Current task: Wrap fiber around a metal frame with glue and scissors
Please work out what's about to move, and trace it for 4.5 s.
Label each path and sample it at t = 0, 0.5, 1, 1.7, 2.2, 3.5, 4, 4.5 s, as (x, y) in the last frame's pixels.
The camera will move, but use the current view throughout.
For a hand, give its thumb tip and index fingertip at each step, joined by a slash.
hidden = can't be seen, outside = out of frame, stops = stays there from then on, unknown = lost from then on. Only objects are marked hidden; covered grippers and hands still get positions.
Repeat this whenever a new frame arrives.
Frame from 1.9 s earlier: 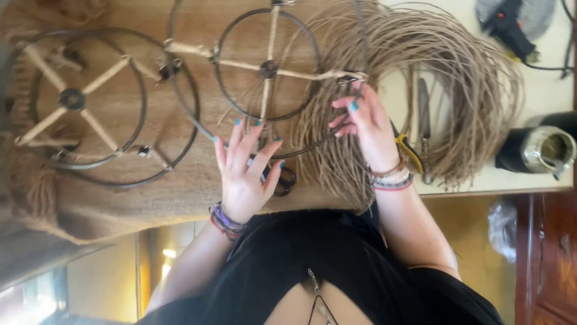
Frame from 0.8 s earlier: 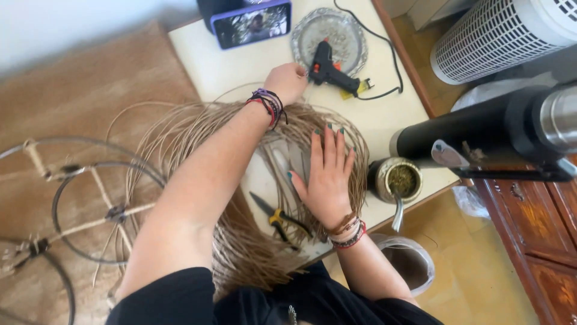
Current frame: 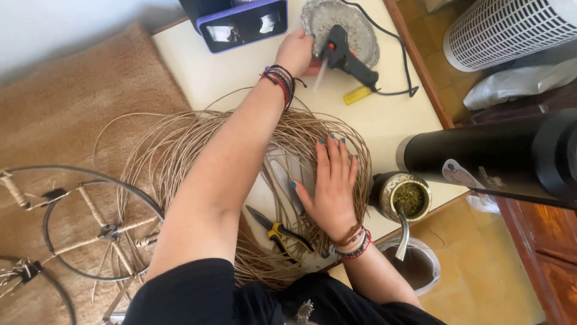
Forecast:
round metal frame with fiber-wrapped spokes: (110, 232) (110, 232) (110, 232) (110, 232) (110, 232) (106, 231) (100, 235) (89, 249)
ornate silver plate: (340, 34) (292, 64) (224, 205) (243, 196) (240, 204) stops
black and orange glue gun: (343, 56) (304, 102) (249, 236) (264, 217) (258, 235) stops
yellow and black pliers: (278, 231) (278, 231) (274, 242) (286, 292) outside outside stops
black binder clip: outside outside outside outside outside outside (118, 324) outside
left hand: (308, 40)/(318, 43) (249, 103)/(256, 97) (208, 257)/(211, 242) (228, 236)/(233, 225) outside/(195, 318) outside outside outside
right hand: (298, 179)/(319, 144) (294, 207)/(298, 179) (278, 244)/(281, 222) (299, 295)/(295, 270) outside (146, 305)/(136, 303) (132, 308)/(132, 316) outside

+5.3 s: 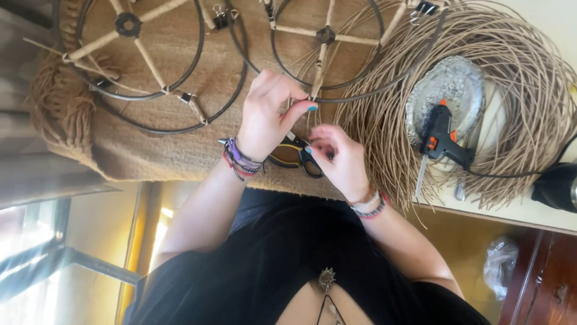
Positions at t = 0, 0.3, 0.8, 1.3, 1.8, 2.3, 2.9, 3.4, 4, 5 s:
black-handled scissors: (305, 153) (305, 153) (305, 153) (305, 153) (305, 153) (307, 157) (361, 187) (355, 154) (351, 150) (325, 138)
left hand: (315, 101)/(302, 98) (316, 106)/(306, 102) (318, 130)/(308, 131) (309, 128)/(301, 128) (308, 128)/(303, 121) (308, 127)/(301, 121) (303, 128)/(297, 121) (304, 128)/(298, 121) (310, 119)/(306, 113) (308, 118)/(306, 121)
right hand: (310, 146)/(314, 130) (279, 125)/(281, 117) (324, 108)/(327, 115) (309, 111)/(324, 114) (303, 109)/(320, 114) (315, 171)/(315, 156) (380, 205)/(376, 180) (364, 178)/(354, 158) (362, 174)/(355, 153) (326, 162)/(335, 145)

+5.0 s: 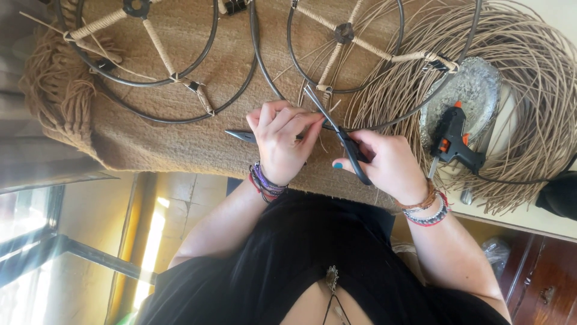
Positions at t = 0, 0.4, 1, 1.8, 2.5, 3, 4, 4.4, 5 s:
yellow and black pliers: (249, 137) (249, 137) (249, 137) (249, 137) (249, 137) (249, 137) (377, 184) (393, 134) (372, 134)
black-handled scissors: (342, 136) (347, 136) (383, 109) (343, 147) stops
left hand: (323, 115)/(322, 118) (321, 128)/(321, 119) (321, 124)/(314, 118) (329, 125)/(315, 120) (307, 120)/(292, 112) (326, 119)/(318, 108) (323, 119)/(314, 108) (326, 118)/(318, 108) (328, 123)/(318, 111)
right hand: (338, 161)/(347, 143) (341, 161)/(347, 144) (382, 144)/(395, 111) (356, 132)/(357, 129) (333, 117)/(336, 117) (346, 117)/(343, 113) (386, 203)/(380, 174) (409, 155)/(405, 134) (393, 141)/(389, 135)

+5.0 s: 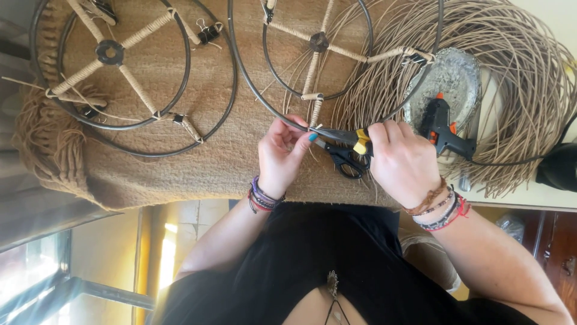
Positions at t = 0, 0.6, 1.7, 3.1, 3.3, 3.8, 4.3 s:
round metal frame with fiber-wrapped spokes: (319, 42) (321, 42) (323, 43) (325, 39) (329, 37) stops
black and orange glue gun: (440, 129) (440, 129) (440, 129) (440, 129) (445, 127) (443, 125) (469, 111)
yellow and black pliers: (359, 141) (359, 131) (312, 156) (324, 160) stops
right hand: (383, 141)/(378, 136) (378, 121)/(382, 122) (320, 169)/(322, 148) (406, 141)/(397, 140) (463, 147)/(469, 130) (456, 151)/(468, 124) (466, 129)/(459, 125)

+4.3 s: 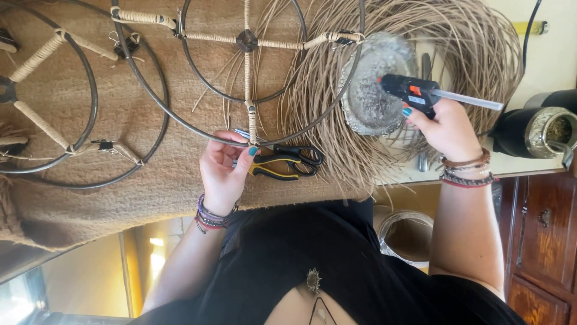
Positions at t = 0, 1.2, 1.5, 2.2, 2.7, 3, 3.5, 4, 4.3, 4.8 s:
round metal frame with fiber-wrapped spokes: (247, 41) (241, 44) (243, 44) (238, 42) (229, 37) (223, 34) (221, 37) stops
black and orange glue gun: (413, 93) (520, 111) (564, 118) (339, 126) (316, 128) (317, 131) (324, 136) (323, 134) (326, 135) (321, 129)

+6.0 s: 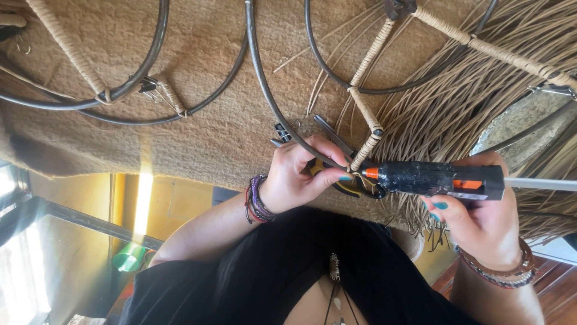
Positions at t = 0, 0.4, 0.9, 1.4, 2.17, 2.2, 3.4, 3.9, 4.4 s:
round metal frame with fiber-wrapped spokes: (399, 7) (404, 9) (403, 17) (401, 20) (399, 26) stops
black and orange glue gun: (436, 181) (440, 187) (469, 187) (451, 182) (447, 232) (444, 240) (425, 300) (407, 289) (438, 274)
left hand: (346, 176)/(341, 162) (349, 177)/(342, 163) (352, 177)/(334, 147) (341, 178)/(315, 152) (370, 269)/(373, 249) (393, 291)/(400, 263) outside outside outside/(562, 313)
right hand: (436, 194)/(453, 181) (446, 209)/(453, 174) (452, 223)/(485, 145) (422, 210)/(467, 151) (438, 249)/(429, 229) (438, 257)/(418, 244) (428, 289)/(420, 288) (414, 270)/(407, 269) (449, 301)/(425, 280)

